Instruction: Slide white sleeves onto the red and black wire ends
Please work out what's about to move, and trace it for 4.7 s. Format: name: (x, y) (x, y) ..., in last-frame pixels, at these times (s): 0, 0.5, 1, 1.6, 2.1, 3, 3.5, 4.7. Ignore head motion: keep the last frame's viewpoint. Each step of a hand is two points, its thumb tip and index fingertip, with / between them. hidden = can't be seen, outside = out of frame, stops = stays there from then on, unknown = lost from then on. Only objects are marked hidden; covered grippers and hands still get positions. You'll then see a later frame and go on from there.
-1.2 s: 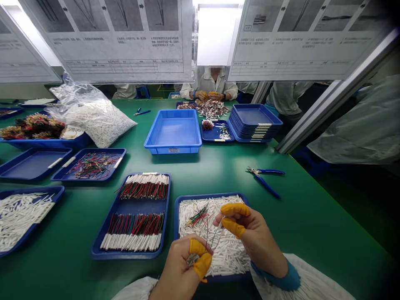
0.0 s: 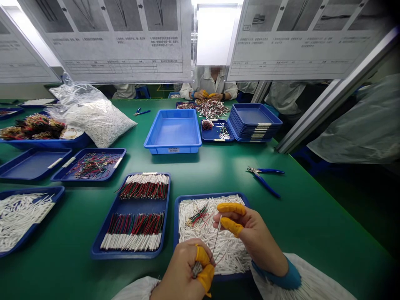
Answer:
red, black and green wire assembly: (213, 248) (211, 243) (208, 239) (209, 237) (210, 239) (207, 240) (208, 244) (214, 252)
white sleeve: (219, 223) (212, 232) (206, 243) hidden hidden hidden hidden hidden
left hand: (204, 272)/(216, 279) (211, 262)/(218, 269) (210, 251)/(212, 257) (212, 254)/(213, 256) (210, 256)/(214, 262) (210, 253)/(213, 258) (212, 254)/(212, 260) (215, 258)/(220, 264)
right hand: (219, 221)/(219, 211) (214, 240)/(208, 224) (215, 234)/(210, 235) (209, 239)/(209, 242) (203, 250)/(211, 250) (209, 239)/(214, 246) (208, 246)/(214, 252) (214, 242)/(215, 246)

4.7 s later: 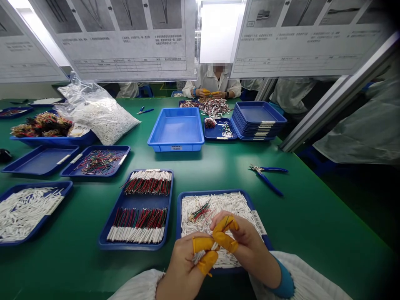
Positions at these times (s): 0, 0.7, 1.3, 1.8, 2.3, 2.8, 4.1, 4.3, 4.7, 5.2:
red, black and green wire assembly: (216, 245) (215, 242) (206, 243) (115, 241) hidden hidden hidden hidden hidden hidden
red, black and green wire assembly: hidden hidden hidden hidden hidden (199, 212) (214, 221) (217, 223) (214, 221) (214, 221)
left hand: (217, 251)/(221, 257) (211, 250)/(219, 252) (204, 252)/(208, 251) (117, 240)/(123, 237) (112, 248)/(120, 231) (121, 243)/(124, 227) (216, 233)/(219, 241) (219, 238)/(219, 244) (217, 234)/(217, 258) (221, 238)/(221, 248)
right hand: (216, 235)/(217, 239) (217, 233)/(218, 242) (218, 233)/(215, 232) (224, 228)/(219, 218) (210, 219)/(208, 213) (210, 215)/(204, 212) (221, 220)/(222, 220) (214, 230)/(219, 233) (215, 231)/(218, 231) (223, 223)/(223, 222)

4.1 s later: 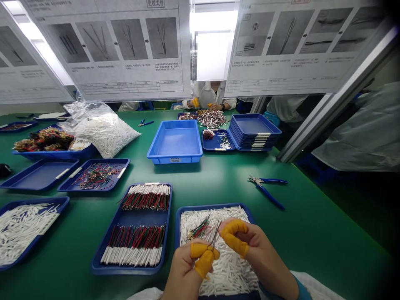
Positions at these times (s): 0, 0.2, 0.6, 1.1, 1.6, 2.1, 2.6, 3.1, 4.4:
red, black and green wire assembly: (214, 240) (217, 242) (213, 241) (213, 241) (213, 243) (221, 248) (223, 258) (206, 245) (210, 244)
left hand: (216, 255)/(219, 264) (219, 260)/(219, 266) (216, 256)/(218, 284) (221, 261)/(222, 271) (221, 261)/(222, 270) (228, 272)/(230, 284) (226, 278)/(226, 294) (213, 259)/(213, 271) (219, 254)/(222, 253)
right hand: (220, 239)/(221, 239) (213, 251)/(219, 255) (215, 253)/(218, 253) (222, 244)/(222, 242) (225, 239)/(224, 236) (231, 235)/(229, 236) (229, 237)/(229, 240) (225, 244)/(216, 254) (212, 245)/(209, 239)

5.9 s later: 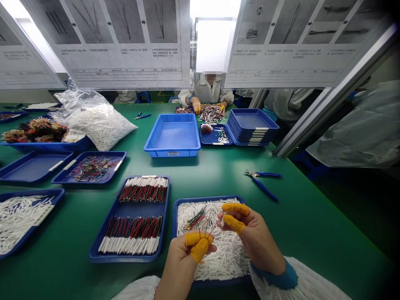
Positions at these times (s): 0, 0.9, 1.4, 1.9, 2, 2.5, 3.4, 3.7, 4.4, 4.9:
red, black and green wire assembly: (205, 232) (210, 239) (209, 238) (205, 234) (205, 234) (207, 237) (215, 248) (215, 248) (213, 239) (211, 239)
white sleeve: hidden hidden hidden hidden hidden (229, 218) (228, 221) (225, 226) (216, 235) (213, 237)
left hand: (212, 242)/(215, 240) (216, 248)/(216, 259) (214, 246)/(215, 259) (210, 243)/(213, 249) (211, 243)/(214, 252) (216, 250)/(216, 260) (216, 267)/(217, 270) (217, 266)/(217, 269) (218, 252)/(217, 260) (215, 252)/(214, 266)
right hand: (224, 216)/(223, 209) (232, 212)/(233, 206) (224, 220)/(222, 212) (231, 214)/(229, 208) (227, 217)/(227, 211) (232, 211)/(229, 198) (231, 215)/(231, 203) (227, 220)/(227, 209) (216, 240)/(213, 233) (211, 241)/(212, 247)

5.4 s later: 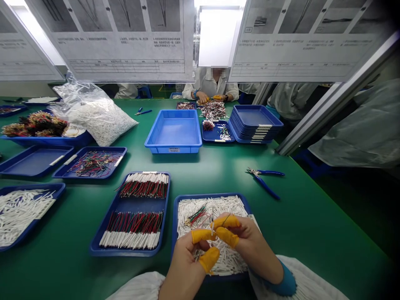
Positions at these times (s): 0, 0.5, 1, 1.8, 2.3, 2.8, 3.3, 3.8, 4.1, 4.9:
red, black and green wire assembly: (213, 231) (214, 236) (210, 235) (218, 243) (218, 247) (219, 248) (216, 246) (116, 253) (107, 254) hidden
left hand: (216, 251)/(214, 248) (220, 253)/(221, 259) (214, 246)/(214, 250) (221, 256)/(228, 278) (216, 255)/(222, 266) (218, 255)/(222, 268) (216, 256)/(218, 261) (120, 253)/(128, 247) (107, 257)/(113, 246) (173, 240)/(183, 226)
right hand: (214, 232)/(212, 233) (211, 239)/(214, 235) (216, 232)/(214, 229) (217, 239)/(211, 240) (218, 239)/(219, 238) (217, 238)/(223, 245) (226, 233)/(223, 232) (225, 230)/(221, 225) (222, 235)/(217, 227) (215, 217)/(204, 226)

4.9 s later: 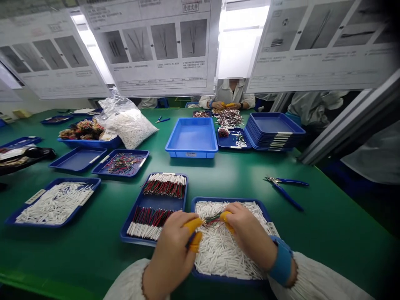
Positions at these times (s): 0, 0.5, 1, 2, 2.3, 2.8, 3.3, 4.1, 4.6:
red, black and green wire assembly: (211, 220) (217, 218) (221, 219) (228, 225) (226, 224) (232, 233) (231, 234) (230, 231) (217, 226)
left hand: (193, 233)/(203, 222) (205, 233)/(213, 231) (213, 225)/(218, 234) (225, 237)/(228, 242) (228, 242)/(226, 250) (236, 249)/(230, 261) (237, 265)/(231, 280) (229, 251)/(229, 267) (221, 235)/(218, 250)
right hand: (232, 220)/(222, 226) (237, 219)/(232, 227) (241, 220)/(235, 219) (236, 219)/(235, 220) (239, 218)/(238, 217) (237, 219)/(236, 221) (248, 210)/(248, 213) (242, 212)/(239, 214) (235, 234)/(230, 241)

